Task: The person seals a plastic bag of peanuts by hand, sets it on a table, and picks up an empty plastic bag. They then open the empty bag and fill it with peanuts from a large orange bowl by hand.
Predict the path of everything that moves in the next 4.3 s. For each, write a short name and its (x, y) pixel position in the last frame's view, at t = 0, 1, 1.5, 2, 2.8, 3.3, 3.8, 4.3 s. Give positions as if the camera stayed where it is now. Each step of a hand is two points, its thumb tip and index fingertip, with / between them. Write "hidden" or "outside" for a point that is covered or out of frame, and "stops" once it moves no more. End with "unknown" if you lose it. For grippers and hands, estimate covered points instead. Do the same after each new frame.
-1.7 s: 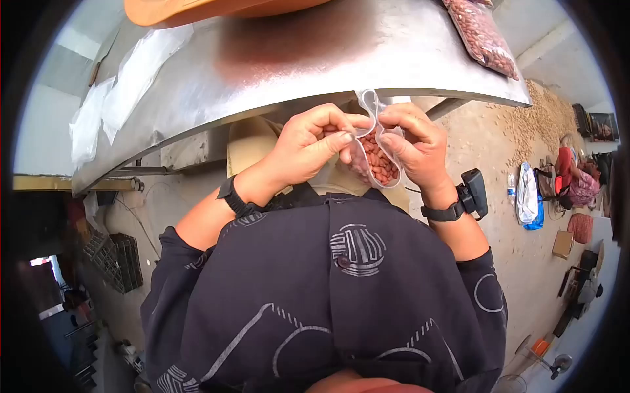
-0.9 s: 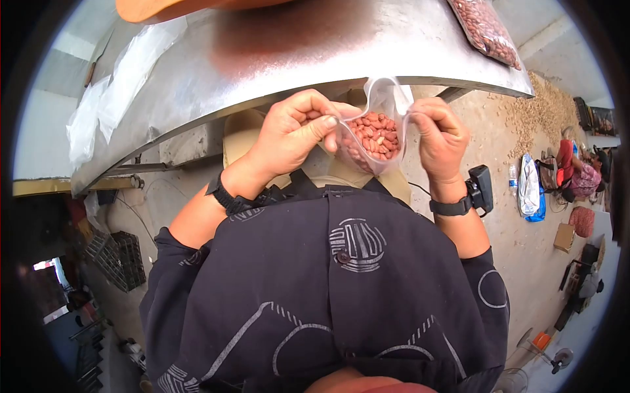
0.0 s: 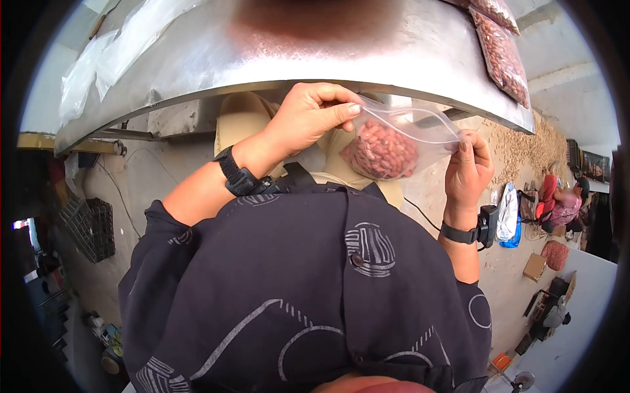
clear zip bag of peanuts: (389, 142) (384, 134) (370, 139) (365, 142) (386, 136) (391, 136) (403, 156) (402, 148)
left hand: (357, 109)/(362, 108) (359, 107)/(369, 98) (357, 108)/(362, 102) (357, 108)/(361, 104) (353, 103)/(353, 99) (351, 100)/(352, 98) (421, 132)/(435, 108) (402, 120)/(400, 113)
right hand: (464, 144)/(463, 136) (433, 130)/(439, 91) (379, 109)/(384, 103) (372, 107)/(377, 104) (446, 132)/(447, 131) (475, 146)/(474, 139) (447, 139)/(446, 138) (449, 137)/(448, 137)

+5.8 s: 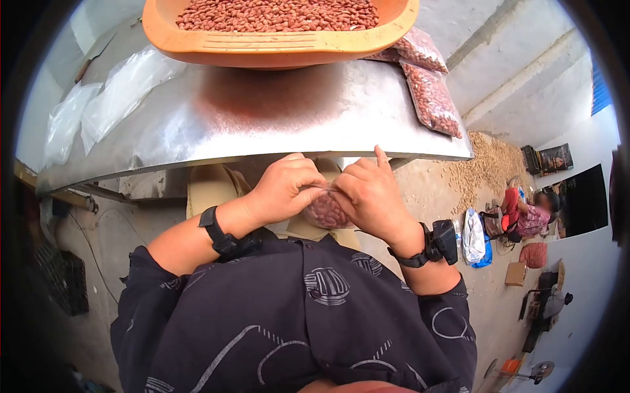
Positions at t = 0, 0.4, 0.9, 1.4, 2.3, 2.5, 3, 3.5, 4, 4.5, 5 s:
clear zip bag of peanuts: (327, 209) (339, 205) (345, 206) (361, 210) (378, 109) (385, 97) (385, 85) (379, 94) (385, 92) stops
left hand: (321, 193)/(320, 187) (320, 187)/(320, 185) (324, 189)/(323, 186) (369, 183)/(368, 180) (350, 186)/(365, 163) (343, 181)/(355, 160) (299, 160)/(306, 141) (213, 154)/(214, 136) (131, 90)/(125, 83) (129, 102)/(129, 100) (124, 98)/(111, 92)
right hand: (337, 191)/(342, 190) (382, 196)/(387, 197) (363, 229)/(372, 193) (360, 218)/(369, 195) (376, 162)/(383, 124) (381, 133)/(387, 104) (387, 92)/(399, 61) (377, 101)/(381, 76) (356, 127)/(352, 116) (348, 125)/(345, 116) (346, 127)/(342, 118)

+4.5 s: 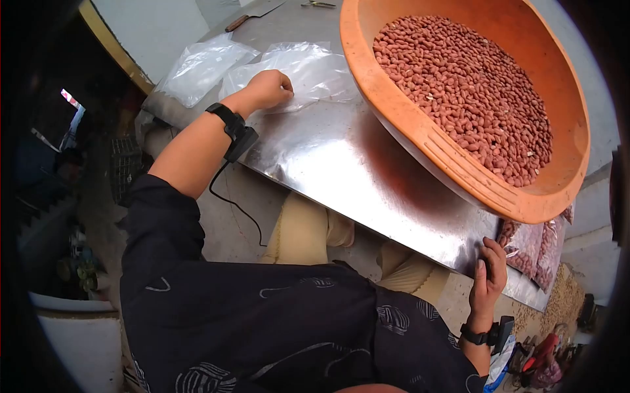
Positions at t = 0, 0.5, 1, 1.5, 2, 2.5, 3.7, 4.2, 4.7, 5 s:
clear plastic zip bag: (300, 75) (300, 75) (299, 76) (266, 64) (295, 203) (354, 280) (360, 225) (352, 204) (330, 187) (331, 177)
left hand: (288, 97)/(287, 93) (282, 88)/(268, 71) (277, 79)/(262, 62) (237, 35)/(235, 39) (318, 215)/(324, 202) (387, 262)/(394, 257) (391, 212)/(391, 220) (349, 192)/(346, 197) (319, 149)/(323, 159) (306, 114)/(305, 125)
right hand: (481, 261)/(483, 249) (479, 260)/(481, 249) (477, 262)/(480, 250) (482, 265)/(486, 254) (375, 283)/(377, 229) (391, 279)/(381, 248) (397, 224)/(392, 221) (410, 196)/(409, 185) (379, 212)/(377, 185) (428, 135)/(426, 98)

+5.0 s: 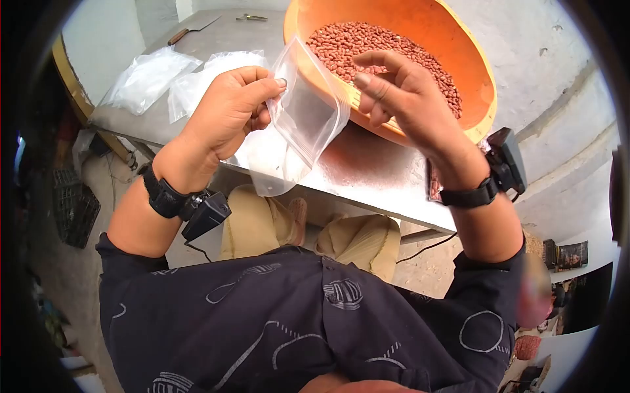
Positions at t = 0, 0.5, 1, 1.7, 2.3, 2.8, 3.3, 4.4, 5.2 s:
clear plastic zip bag: (295, 123) (301, 82) (308, 82) (318, 102) (316, 109) (292, 114) (289, 112) (381, 75) (361, 71)
left hand: (280, 79)/(277, 89) (280, 47)/(282, 53) (297, 46)/(286, 28) (332, 51)/(347, 40) (331, 50)/(336, 40) (306, 49)/(311, 32) (297, 44)/(302, 24) (408, 21)/(414, 13) (397, 20)/(398, 14)
right hand: (356, 79)/(352, 66) (420, 97)/(423, 83) (386, 99)/(379, 89) (394, 46)/(395, 50) (326, 49)/(323, 53) (298, 48)/(293, 56) (281, 58)/(279, 71) (393, 16)/(386, 25) (384, 50)/(367, 45)

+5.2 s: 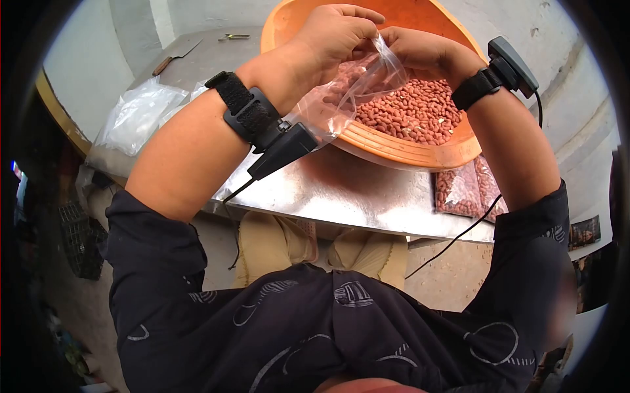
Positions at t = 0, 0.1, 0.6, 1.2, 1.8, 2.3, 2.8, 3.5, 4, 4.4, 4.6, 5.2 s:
clear plastic zip bag: (346, 93) (341, 93) (319, 89) (228, 136) (249, 144) (289, 120) (287, 120) (286, 150) (265, 142) (251, 130) (266, 125) (257, 132)
left hand: (379, 29)/(379, 21) (366, 29)/(366, 21) (327, 26)/(328, 18) (191, 61)/(207, 47) (219, 109)/(223, 104) (252, 108)/(257, 97) (258, 105)/(258, 95) (281, 98)/(281, 88) (244, 88)/(242, 82) (227, 97)/(224, 91) (238, 96)/(236, 90) (247, 91)/(247, 84)
right hand: (369, 66)/(350, 61) (365, 59)/(345, 52) (345, 49)/(332, 55) (300, 96)/(295, 86) (309, 102)/(302, 95) (391, 103)/(392, 85) (363, 116)/(357, 111) (282, 74)/(284, 77) (256, 91)/(254, 98) (342, 50)/(348, 58) (398, 115)/(402, 111) (373, 106)/(371, 103)

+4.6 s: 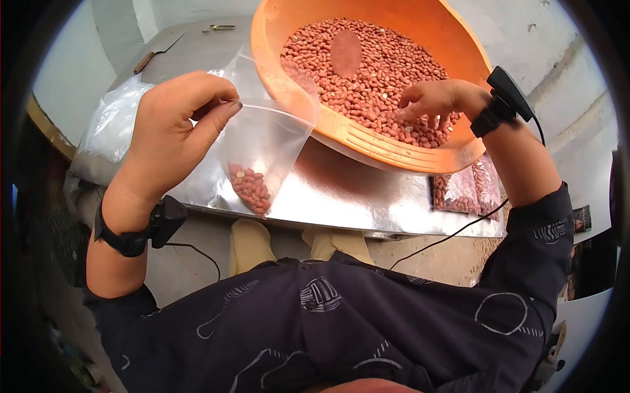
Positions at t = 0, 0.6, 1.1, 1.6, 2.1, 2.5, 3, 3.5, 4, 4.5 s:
clear plastic zip bag: (264, 140) (255, 148) (255, 157) (246, 161) (258, 150) (255, 138) (240, 147) (239, 163) (241, 173) (244, 151)
left hand: (230, 107)/(227, 100) (239, 100)/(240, 92) (250, 93)/(249, 84) (235, 95)/(236, 87) (228, 109)/(226, 99) (216, 121)/(216, 113) (206, 116)/(215, 109) (216, 115)/(222, 110) (219, 115)/(223, 108) (209, 123)/(211, 118)
right hand: (400, 115)/(402, 108) (375, 105)/(371, 100) (252, 69)/(258, 68) (229, 93)/(232, 95) (324, 33)/(324, 44) (390, 86)/(396, 77) (332, 99)/(327, 99) (303, 42)/(307, 49) (224, 107)/(236, 107) (375, 54)/(380, 54)

